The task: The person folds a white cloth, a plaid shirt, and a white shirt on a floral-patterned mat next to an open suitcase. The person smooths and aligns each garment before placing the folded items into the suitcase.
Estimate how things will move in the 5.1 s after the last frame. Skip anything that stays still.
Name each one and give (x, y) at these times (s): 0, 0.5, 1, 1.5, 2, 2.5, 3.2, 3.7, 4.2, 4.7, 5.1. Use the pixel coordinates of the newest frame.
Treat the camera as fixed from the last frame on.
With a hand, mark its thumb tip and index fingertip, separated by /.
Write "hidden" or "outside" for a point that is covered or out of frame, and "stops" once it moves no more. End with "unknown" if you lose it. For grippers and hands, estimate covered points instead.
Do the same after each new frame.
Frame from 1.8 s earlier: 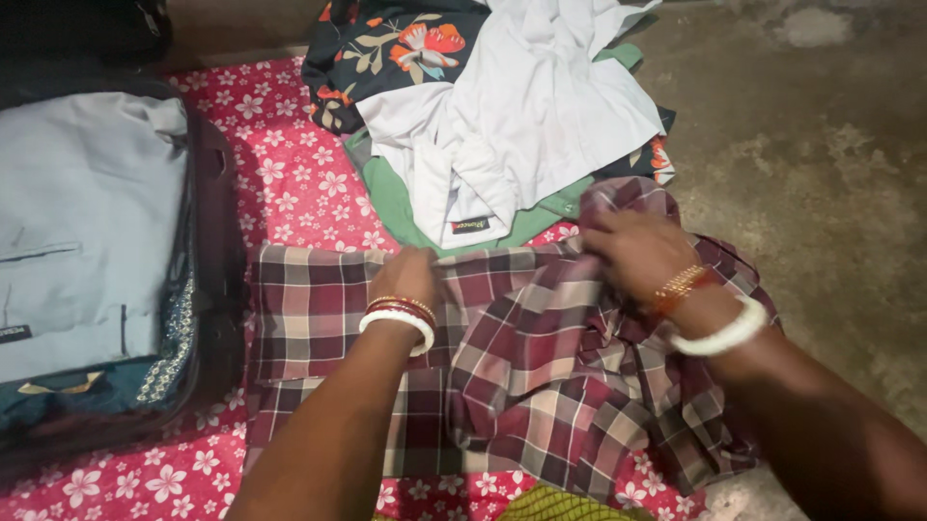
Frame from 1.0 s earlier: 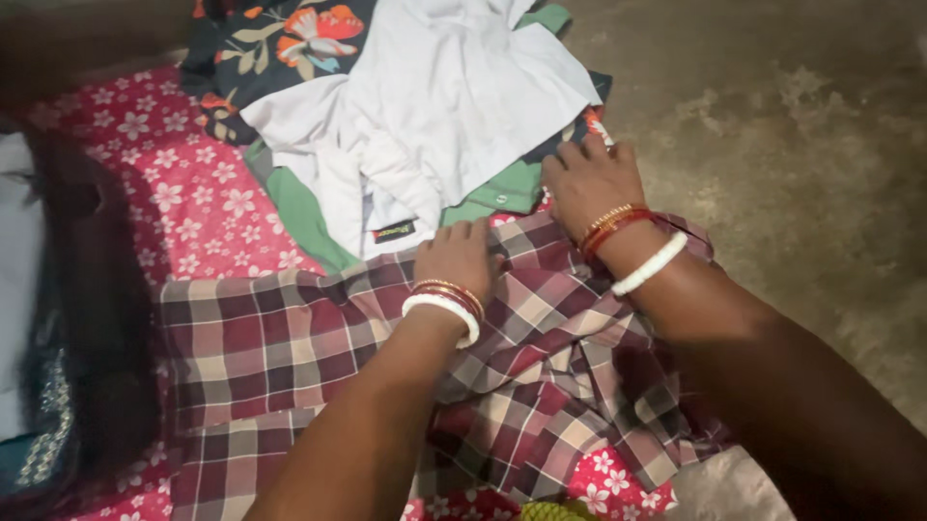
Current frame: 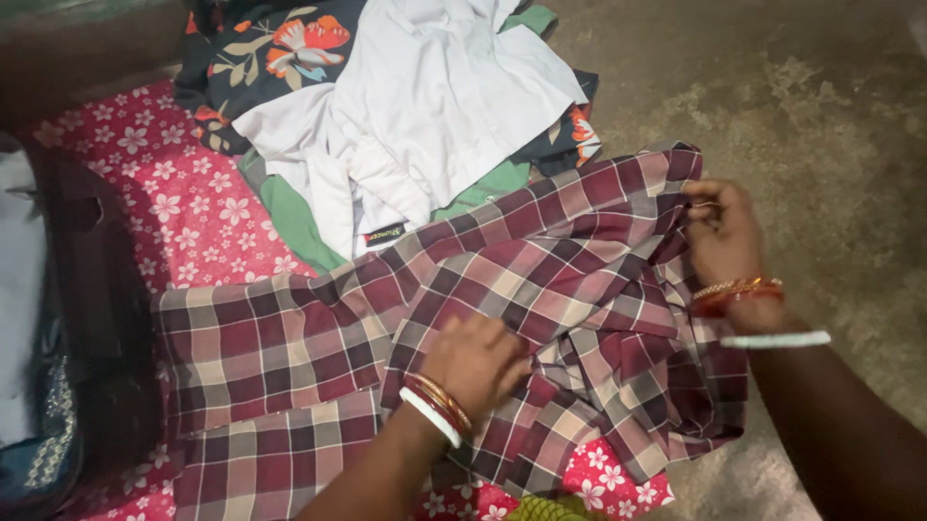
maroon plaid shirt: (463, 318) (457, 340) (460, 345) (462, 350) (458, 333) (462, 349) (465, 353) (463, 355) (470, 350) (460, 356) (459, 354)
left hand: (526, 371)/(511, 349) (519, 441)/(529, 414) (398, 399)/(390, 359) (451, 386)/(408, 331) (482, 402)/(486, 372) (391, 326)/(372, 308) (449, 396)/(446, 322) (420, 384)/(422, 365) (297, 360)/(322, 354) (379, 370)/(305, 294) (345, 383)/(342, 308)
right hand: (691, 215)/(689, 185) (646, 251)/(628, 236) (650, 267)/(644, 249) (669, 299)/(640, 290) (654, 262)/(638, 251) (631, 263)/(631, 245) (632, 275)/(629, 245) (646, 252)/(652, 247) (624, 207)/(635, 173) (572, 287)/(572, 249) (561, 330)/(544, 282)

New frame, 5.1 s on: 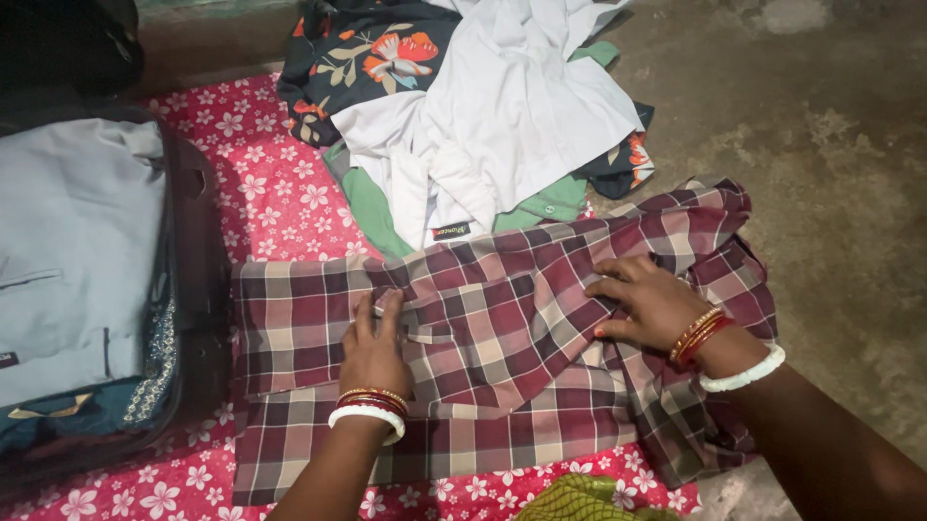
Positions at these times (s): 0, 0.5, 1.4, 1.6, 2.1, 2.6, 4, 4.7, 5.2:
left hand: (391, 363)/(396, 293) (366, 354)/(335, 269) (354, 347)/(333, 297) (426, 348)/(430, 313) (564, 356)/(575, 339) (569, 319)/(564, 295) (302, 319)/(299, 310) (470, 401)/(480, 380) (504, 408)/(503, 363)
right hand: (599, 335)/(585, 289) (618, 328)/(584, 295) (708, 283)/(690, 275) (673, 316)/(680, 286) (691, 319)/(678, 310) (629, 344)/(600, 276) (688, 272)/(684, 265) (687, 301)/(702, 278) (690, 295)/(701, 302)

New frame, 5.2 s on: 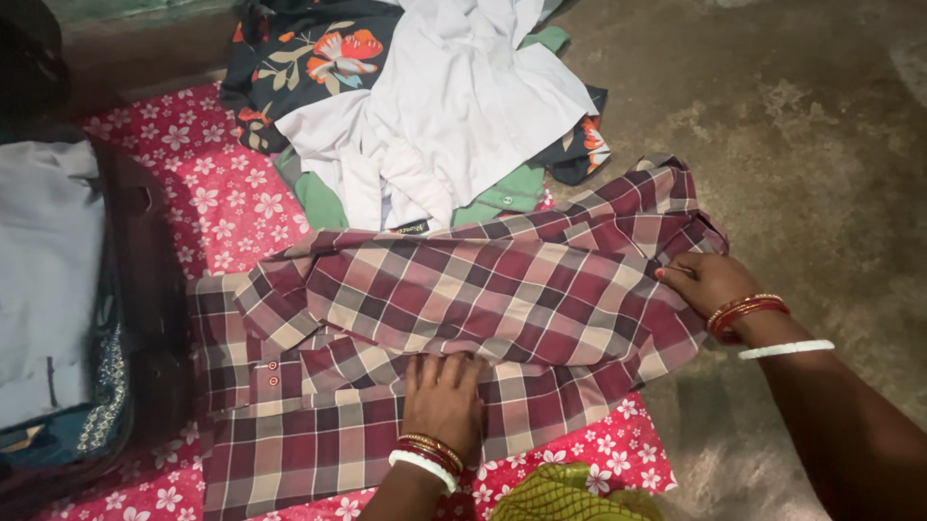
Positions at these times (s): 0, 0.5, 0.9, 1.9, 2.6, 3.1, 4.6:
maroon plaid shirt: (456, 340) (458, 335) (464, 345) (462, 347) (472, 347) (474, 351) (432, 326)
left hand: (479, 406)/(475, 361) (490, 376)/(475, 358) (385, 270)/(398, 224) (272, 324)/(277, 306) (408, 381)/(397, 332) (397, 373)/(376, 330) (384, 416)/(361, 327)
right hand: (660, 276)/(673, 281) (660, 291)/(673, 273) (579, 285)/(579, 250) (628, 265)/(631, 252) (556, 309)/(548, 273) (550, 319)/(546, 275) (356, 293)/(330, 289)

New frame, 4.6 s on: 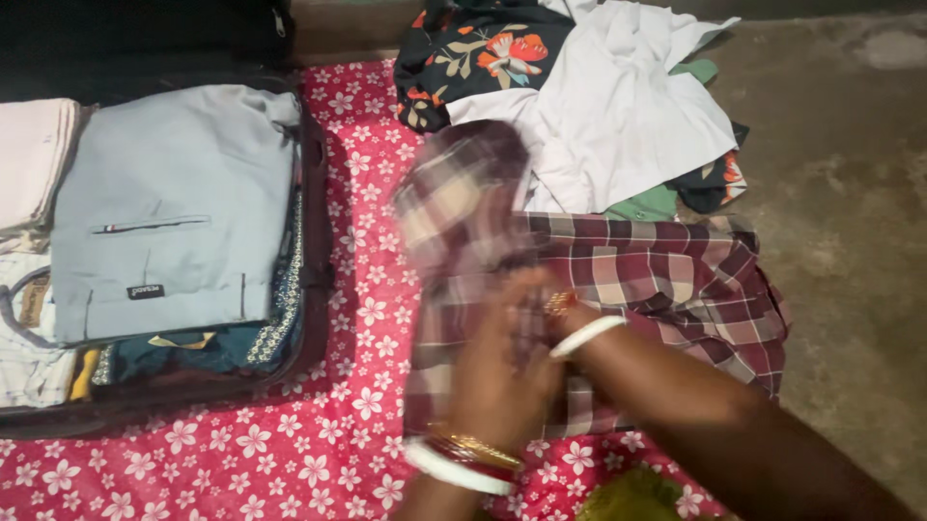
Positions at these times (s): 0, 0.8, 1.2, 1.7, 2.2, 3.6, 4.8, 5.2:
maroon plaid shirt: (579, 297) (592, 319) (552, 319) (580, 316) (593, 327) (531, 319) (518, 324) (522, 350)
left hand: (544, 361)/(539, 278) (490, 328)/(436, 301) (468, 317)/(452, 283) (651, 382)/(634, 293) (559, 329)/(507, 275) (356, 317)/(371, 311) (465, 347)/(403, 313) (460, 358)/(449, 354)
right hand: (497, 256)/(465, 250) (652, 284)/(677, 245) (535, 301)/(548, 265) (685, 279)/(624, 281) (642, 309)/(681, 280) (563, 425)/(511, 394) (586, 313)/(628, 262) (587, 348)/(614, 324)

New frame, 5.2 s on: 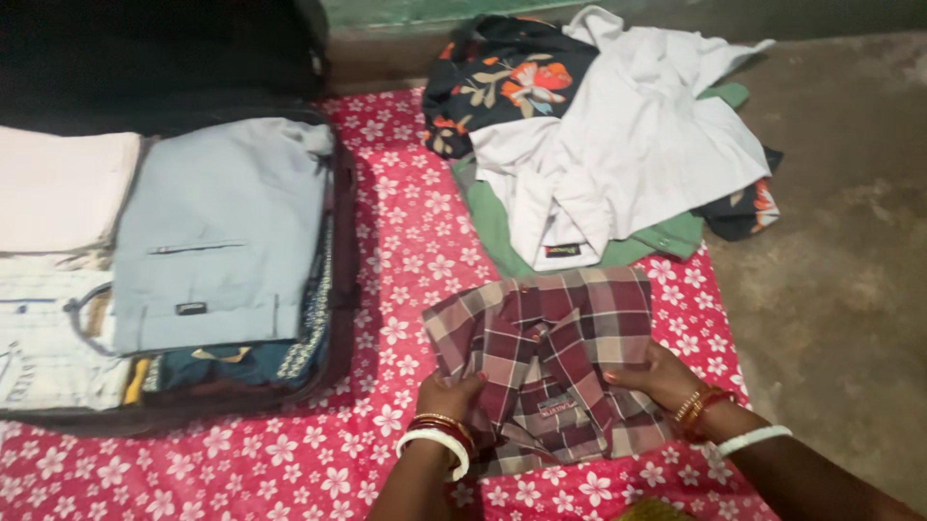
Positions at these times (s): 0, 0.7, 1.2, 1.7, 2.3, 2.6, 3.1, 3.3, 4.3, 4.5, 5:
maroon plaid shirt: (543, 369) (340, 360) (71, 291) (79, 296) (85, 300) (99, 298) (86, 297) (77, 295) (78, 273) stops
left hand: (481, 373)/(470, 369) (176, 421)/(171, 322) outside outside (113, 354)/(38, 255) (126, 346)/(53, 252) (113, 322)/(20, 260) (106, 312)/(12, 259) (541, 288)/(545, 230) (549, 286)/(557, 227) (570, 207)/(577, 187)
right hand: (609, 371)/(638, 347) (418, 361)/(429, 314) (84, 311)/(116, 271) (106, 319)/(151, 251) (96, 317)/(67, 246) (106, 310)/(79, 241) (135, 305)/(107, 245) (143, 303)/(117, 242) (597, 265)/(595, 231) (582, 246)/(604, 220) (598, 185)/(599, 159)

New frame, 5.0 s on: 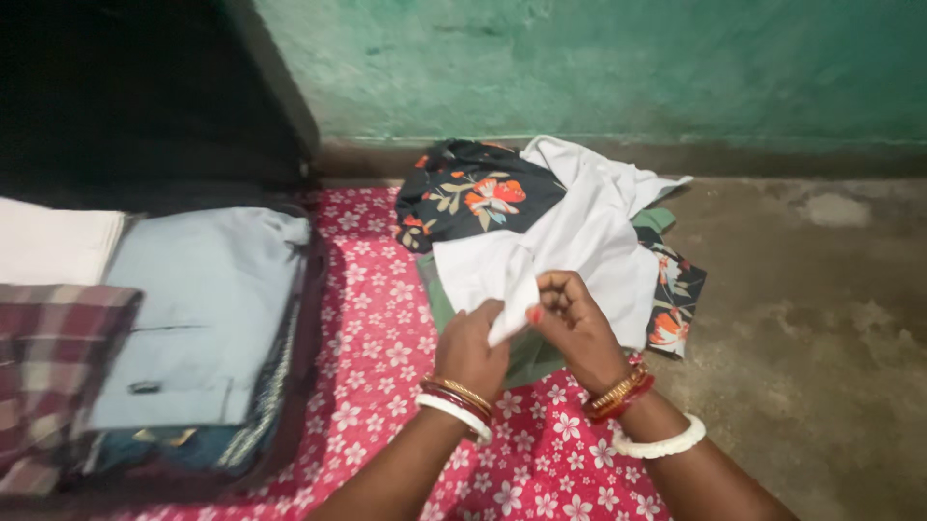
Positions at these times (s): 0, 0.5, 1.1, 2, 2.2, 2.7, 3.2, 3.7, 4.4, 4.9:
white collared shirt: (565, 260) (439, 362) (336, 386) (340, 369) (352, 362) (348, 336) (354, 342) (339, 345) (343, 291) (439, 266)
left hand: (506, 328)/(512, 309) (335, 375)/(316, 317) outside/(16, 438) outside outside outside outside outside unknown
right hand: (531, 308)/(533, 284) (496, 274)/(478, 280) unknown

